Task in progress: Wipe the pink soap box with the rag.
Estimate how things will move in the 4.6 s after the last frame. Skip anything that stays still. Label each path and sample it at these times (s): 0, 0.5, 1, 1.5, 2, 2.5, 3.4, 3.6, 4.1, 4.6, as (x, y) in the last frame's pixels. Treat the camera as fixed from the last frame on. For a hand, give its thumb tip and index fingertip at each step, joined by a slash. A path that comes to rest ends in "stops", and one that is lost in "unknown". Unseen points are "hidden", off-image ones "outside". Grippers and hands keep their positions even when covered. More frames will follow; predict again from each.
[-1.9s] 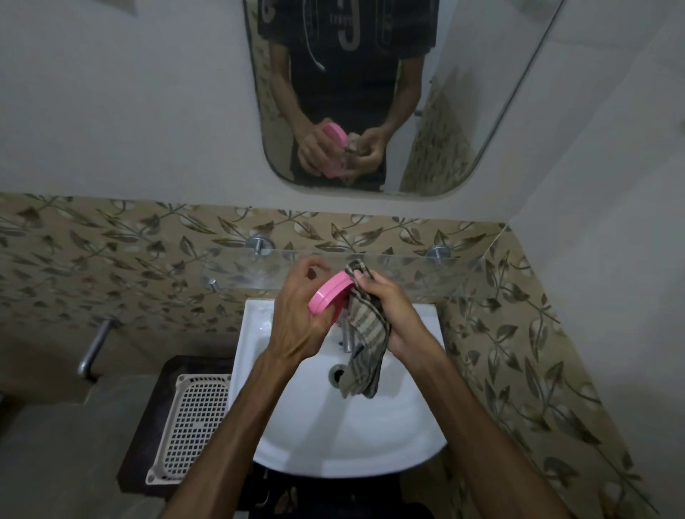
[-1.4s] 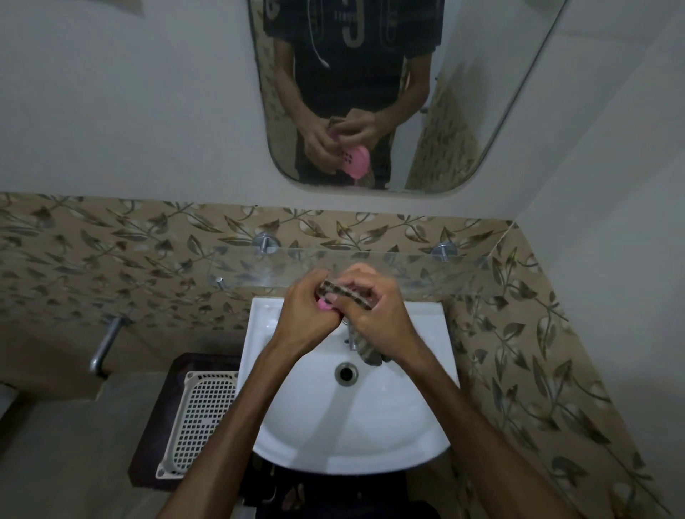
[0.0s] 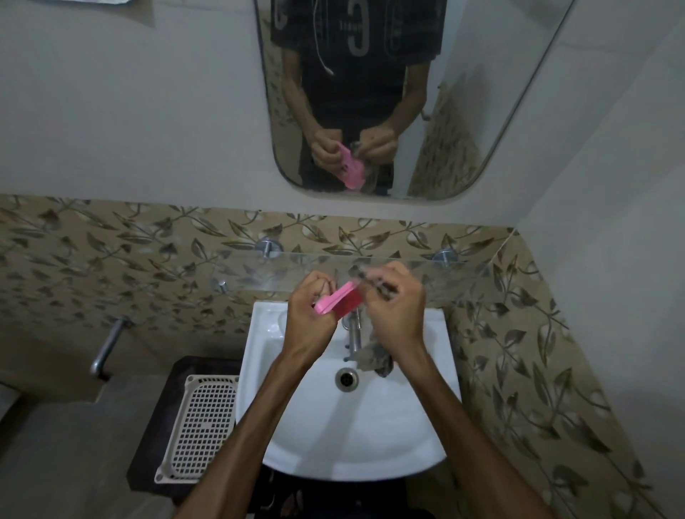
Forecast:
pink soap box tray: (338, 300) (335, 292) (342, 292) (342, 301) (336, 312) (335, 319) (329, 321) (318, 313) (334, 316) (335, 302)
striped rag: (374, 348) (379, 324) (375, 329) (371, 339) (367, 353) (362, 321) (366, 351) (364, 341) (359, 349) (347, 330)
left hand: (341, 301)/(327, 308) (332, 304)/(325, 306) (346, 288)/(337, 298) (353, 298)/(343, 308) (331, 305)/(329, 301) (344, 316)/(339, 317) (325, 330)/(315, 312) (318, 325)/(314, 305) (336, 305)/(350, 300) (325, 283)/(355, 284)
right hand: (356, 281)/(356, 274) (366, 268)/(360, 267) (360, 280)/(362, 277) (357, 284)/(357, 280) (356, 294)/(348, 293) (340, 305)/(340, 303) (359, 287)/(353, 288) (351, 306)/(351, 308) (343, 302)/(340, 302) (329, 326)/(324, 313)

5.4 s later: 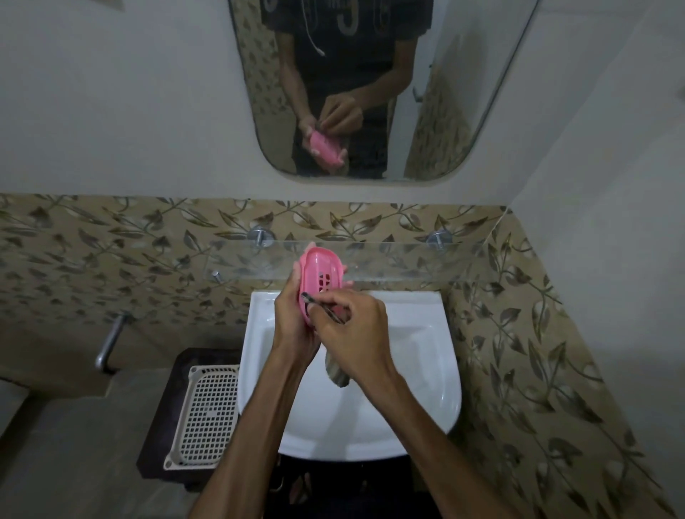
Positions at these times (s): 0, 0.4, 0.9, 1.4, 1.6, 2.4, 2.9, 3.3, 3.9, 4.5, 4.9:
pink soap box tray: (322, 282) (318, 296) (315, 296) (321, 281) (323, 289) (321, 276) (315, 266) (321, 256) (319, 263) (304, 281) (316, 285)
striped rag: (336, 362) (341, 305) (338, 328) (340, 314) (343, 329) (339, 346) (317, 300) (332, 345) (332, 357) (332, 351) (351, 304)
left hand: (301, 264)/(321, 249) (314, 269)/(323, 253) (312, 274)/(326, 261) (320, 268)/(320, 245) (321, 269)/(326, 242) (305, 252)/(338, 255) (293, 253)/(323, 247) (295, 255)/(325, 245) (294, 261)/(324, 248) (294, 260)/(323, 248) (304, 266)/(320, 245)
right hand: (318, 308)/(311, 296) (323, 257)/(329, 255) (321, 260)/(323, 259) (332, 255)/(326, 262) (326, 263)/(330, 258) (315, 295)/(313, 281) (300, 287)/(300, 277) (306, 267)/(303, 260) (303, 281)/(298, 271) (306, 270)/(305, 264) (337, 256)/(338, 253)

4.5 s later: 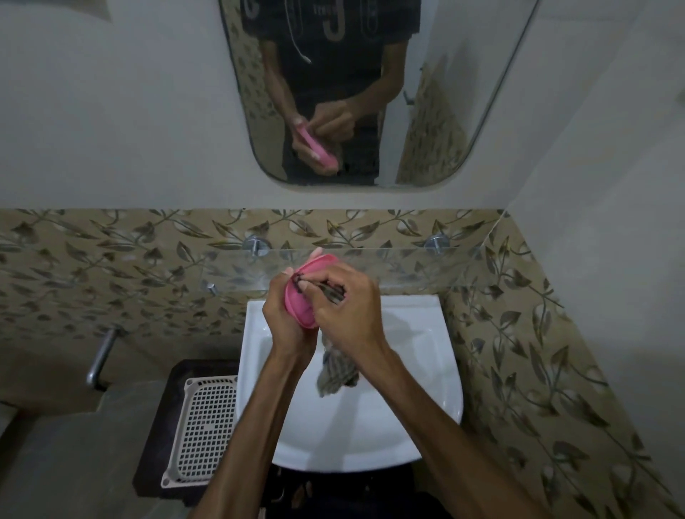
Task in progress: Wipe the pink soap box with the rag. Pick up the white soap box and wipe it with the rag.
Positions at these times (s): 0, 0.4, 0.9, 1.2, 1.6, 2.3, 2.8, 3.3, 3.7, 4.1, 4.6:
pink soap box tray: (305, 291) (317, 296) (321, 301) (322, 317) (320, 291) (315, 312) (317, 294) (321, 310) (328, 308) (333, 344) (312, 351)
striped rag: (336, 364) (354, 314) (354, 309) (350, 301) (341, 326) (338, 297) (338, 369) (341, 327) (335, 409) (362, 396) (337, 400)
left hand: (294, 271)/(323, 257) (305, 277)/(320, 254) (307, 272)/(333, 271) (314, 260)/(348, 281) (313, 270)/(343, 281) (302, 270)/(343, 278) (297, 269)/(330, 272) (301, 274)/(333, 283) (335, 297)/(329, 288) (353, 349)/(328, 318) (297, 337)/(279, 301)
right hand: (307, 281)/(306, 275) (338, 265)/(338, 262) (339, 269)/(335, 260) (325, 294)/(323, 281) (322, 303)/(315, 294) (320, 279)/(322, 274) (333, 314)/(331, 312) (342, 291)/(344, 288) (334, 352)/(327, 346) (345, 346)/(336, 359) (332, 358)/(330, 366)

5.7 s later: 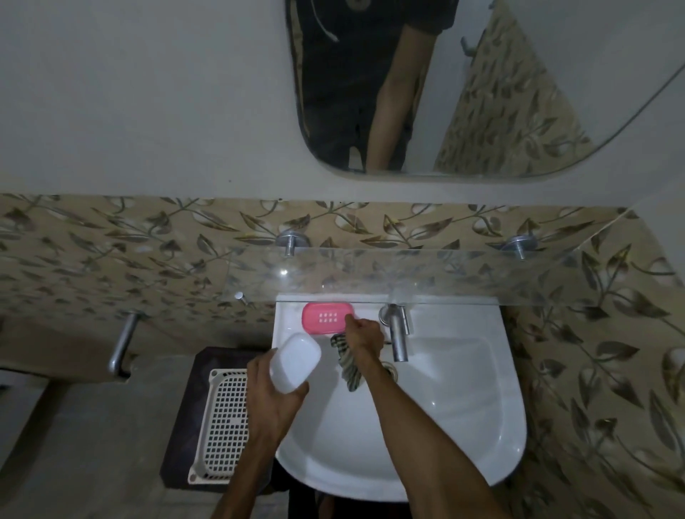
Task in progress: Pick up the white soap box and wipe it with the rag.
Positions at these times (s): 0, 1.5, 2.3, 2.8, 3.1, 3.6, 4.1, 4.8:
pink soap box tray: (327, 317) (372, 433) stops
striped rag: (348, 362) (418, 473) (406, 426) (430, 444) (434, 372) (418, 446) (425, 484) (439, 484)
white soap box with pink label: (294, 362) (416, 460) (443, 444) (492, 497) outside (489, 458) (477, 426) (469, 506)
left hand: (309, 388)/(278, 355) (380, 379)/(407, 381) (388, 366)/(400, 353) (400, 357)/(409, 356) (402, 357)/(422, 353) (399, 347)/(409, 331) (402, 348)/(395, 306) (397, 344)/(409, 348)
right hand: (349, 314)/(349, 325) (378, 414)/(367, 415) (392, 393)/(388, 384) (410, 372)/(408, 374) (417, 363)/(416, 360) (394, 387)/(390, 385) (396, 392)/(380, 392) (404, 420)/(386, 407)

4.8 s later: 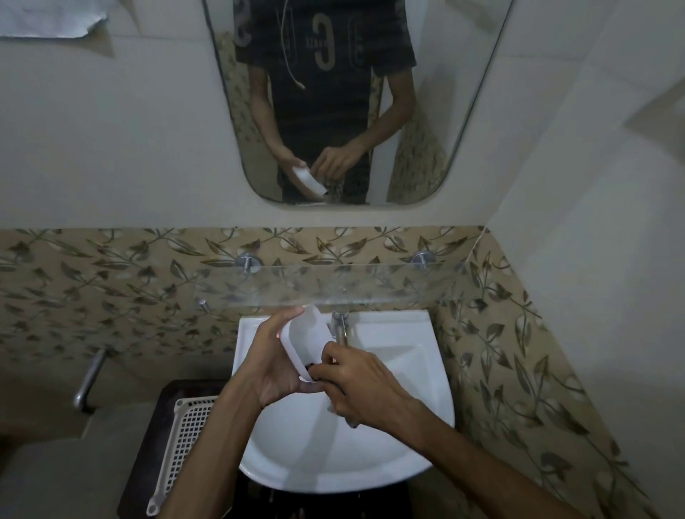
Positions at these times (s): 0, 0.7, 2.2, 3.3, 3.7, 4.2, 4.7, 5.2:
striped rag: (349, 419) (341, 404) (328, 380) (326, 359) (334, 309) (343, 389) (322, 414) (340, 381)
white soap box with pink label: (307, 341) (314, 333) (302, 312) (310, 315) (313, 322) (325, 316) (321, 311) (318, 329)
left hand: (308, 310)/(328, 324) (312, 325)/(327, 320) (301, 308)/(333, 289) (306, 297)/(322, 303) (312, 298)/(330, 298) (320, 307)/(338, 307) (310, 302)/(332, 309) (309, 307)/(330, 304)
right hand: (322, 374)/(311, 369) (330, 345)/(326, 340) (316, 317)/(308, 311) (318, 361)/(302, 345) (330, 304)/(323, 291) (331, 333)/(326, 328) (316, 331)/(308, 322) (325, 294)/(323, 285)

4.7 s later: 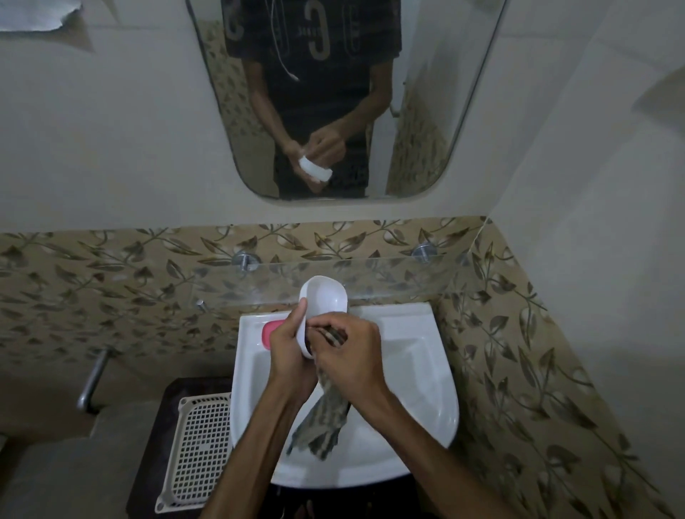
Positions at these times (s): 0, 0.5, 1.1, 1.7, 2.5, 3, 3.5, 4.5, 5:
striped rag: (324, 415) (342, 380) (334, 350) (340, 365) (348, 358) (332, 342) (357, 362) (335, 394) (375, 375)
white soap box with pink label: (321, 309) (318, 327) (325, 314) (328, 320) (319, 334) (310, 342) (323, 344) (313, 323) (329, 343)
left hand: (309, 301)/(332, 306) (308, 305)/(331, 301) (306, 295)/(327, 298) (319, 310)/(340, 314) (308, 303)/(328, 302) (316, 306)/(330, 308) (323, 313)/(338, 318) (298, 306)/(313, 315) (321, 299)/(320, 315)
right hand: (316, 330)/(308, 321) (325, 292)/(322, 282) (322, 346)/(315, 342) (314, 333)/(319, 311) (332, 300)/(329, 288) (308, 329)/(303, 317) (346, 281)/(342, 275) (345, 311)/(341, 310) (338, 295)/(337, 297)

